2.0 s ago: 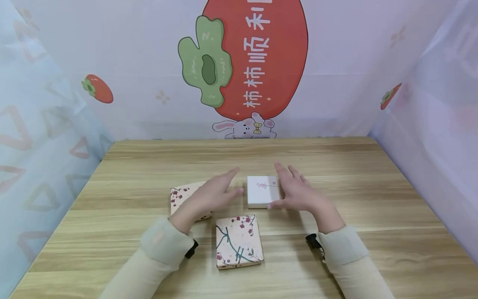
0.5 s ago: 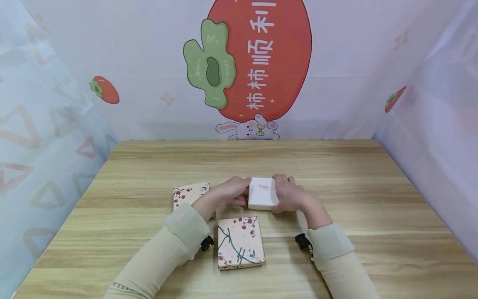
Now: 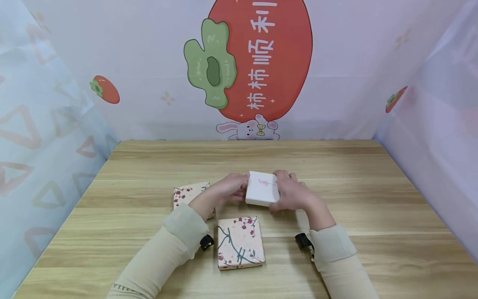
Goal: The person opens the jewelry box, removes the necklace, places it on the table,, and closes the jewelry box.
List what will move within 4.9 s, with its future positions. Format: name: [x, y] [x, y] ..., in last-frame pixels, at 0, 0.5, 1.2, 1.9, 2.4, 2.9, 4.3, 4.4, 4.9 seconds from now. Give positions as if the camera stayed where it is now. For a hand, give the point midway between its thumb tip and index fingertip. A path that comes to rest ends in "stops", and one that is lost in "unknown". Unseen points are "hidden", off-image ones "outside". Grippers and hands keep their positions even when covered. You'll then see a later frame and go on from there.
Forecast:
white jewelry box lid with pink print: [262, 187] [259, 181] [254, 179] [255, 177] [255, 176] [254, 176] [259, 176] stops
left hand: [247, 179] [242, 174] [234, 168] [233, 171] [235, 180] [236, 178] [240, 181] stops
right hand: [268, 190] [266, 183] [259, 181] stops

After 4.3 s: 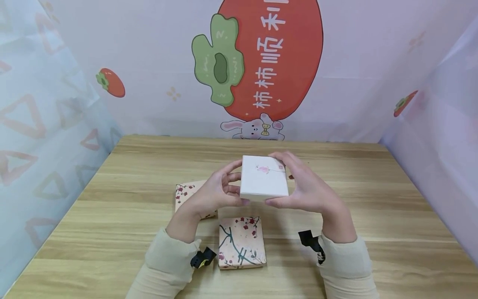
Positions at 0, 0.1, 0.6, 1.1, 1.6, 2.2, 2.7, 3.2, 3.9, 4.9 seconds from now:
white jewelry box lid with pink print: [264, 176] [264, 176] [265, 174] [260, 174] [261, 176] [296, 165] [308, 207] [304, 223] [298, 229] [298, 229]
white jewelry box base: hidden hidden hidden [262, 195] [261, 196] [257, 175] [257, 173] [259, 178] [263, 181] [260, 176]
left hand: [244, 180] [244, 180] [244, 180] [243, 180] [243, 179] [239, 176] [238, 176] [241, 178] [245, 181] [239, 171]
right hand: [263, 180] [263, 181] [263, 180] [263, 177] [264, 176] [299, 167] [308, 209] [306, 226] [289, 179] [274, 165]

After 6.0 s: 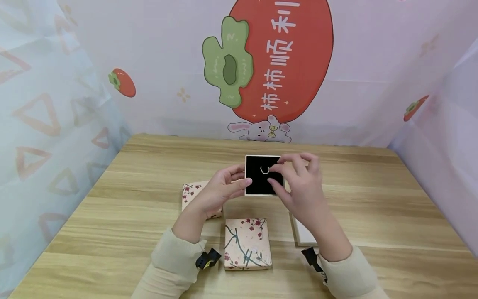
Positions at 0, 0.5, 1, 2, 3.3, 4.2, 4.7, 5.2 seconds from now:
white jewelry box base: [264, 176] [264, 180] [264, 179] [260, 177] [264, 179] [264, 184] [266, 193] [264, 189]
black square foam insert: [264, 175] [263, 180] [263, 179] [261, 177] [264, 178] [268, 181] [270, 177] [279, 163]
thin silver chain necklace: [264, 172] [264, 176] [264, 174] [262, 172] [267, 176] [269, 181] [271, 177] [282, 161]
left hand: [248, 173] [251, 178] [251, 177] [247, 175] [250, 177] [250, 179] [251, 181] [250, 183]
right hand: [267, 175] [265, 178] [267, 176] [265, 173] [267, 173] [270, 175] [274, 167] [287, 150]

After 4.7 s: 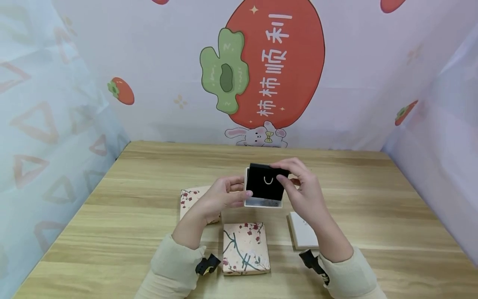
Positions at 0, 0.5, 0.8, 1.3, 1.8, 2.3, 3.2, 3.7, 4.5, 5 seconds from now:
white jewelry box base: [263, 198] [262, 194] [258, 191] [262, 196] [259, 198] [259, 201] [256, 206] stops
black square foam insert: [267, 182] [276, 168] [280, 161] [293, 151] [290, 164] [284, 172] [274, 174] [267, 179] [260, 182] [256, 180]
thin silver chain necklace: [268, 182] [278, 166] [283, 159] [296, 149] [294, 161] [287, 169] [276, 172] [268, 177] [261, 179] [258, 176]
left hand: [248, 186] [247, 188] [244, 190] [249, 194] [247, 193] [242, 194] [247, 166] [251, 175] [247, 176] [245, 174]
right hand: [270, 172] [283, 155] [289, 148] [305, 138] [302, 149] [293, 158] [282, 160] [274, 165] [265, 167] [255, 179]

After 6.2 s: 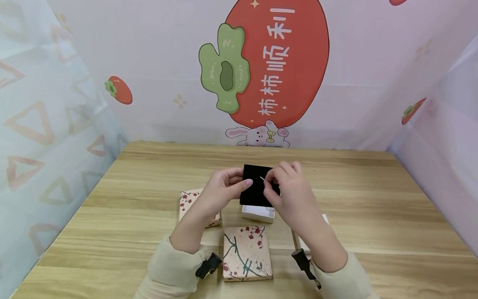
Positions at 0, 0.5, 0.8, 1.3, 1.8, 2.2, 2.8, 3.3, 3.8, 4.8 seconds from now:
black square foam insert: [258, 186] [260, 187] [261, 188] [262, 188] [260, 187] [260, 187] [255, 180] [252, 176] [248, 174] [240, 168]
thin silver chain necklace: [264, 179] [268, 178] [269, 178] [271, 175] [272, 174] [273, 174] [276, 167] [273, 167] [274, 165] [274, 160]
left hand: [250, 177] [250, 178] [251, 179] [250, 178] [247, 177] [246, 177] [242, 173] [238, 170] [234, 168] [224, 162]
right hand: [263, 184] [271, 182] [274, 181] [277, 177] [280, 176] [281, 174] [286, 168] [284, 168] [286, 166] [297, 161]

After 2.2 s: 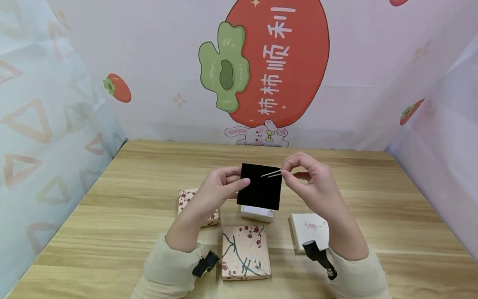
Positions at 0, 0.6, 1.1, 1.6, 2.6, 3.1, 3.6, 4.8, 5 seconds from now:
black square foam insert: [259, 186] [254, 179] [252, 176] [247, 173] [240, 168] stops
thin silver chain necklace: [273, 174] [276, 167] [272, 167] [273, 164] [274, 159] [279, 158] [282, 157] [292, 155] [292, 155]
left hand: [245, 177] [241, 173] [238, 170] [233, 167] [224, 161] [225, 162] stops
right hand: [281, 174] [286, 168] [283, 168] [286, 166] [296, 161] [306, 158] [312, 156] [330, 149] [332, 148]

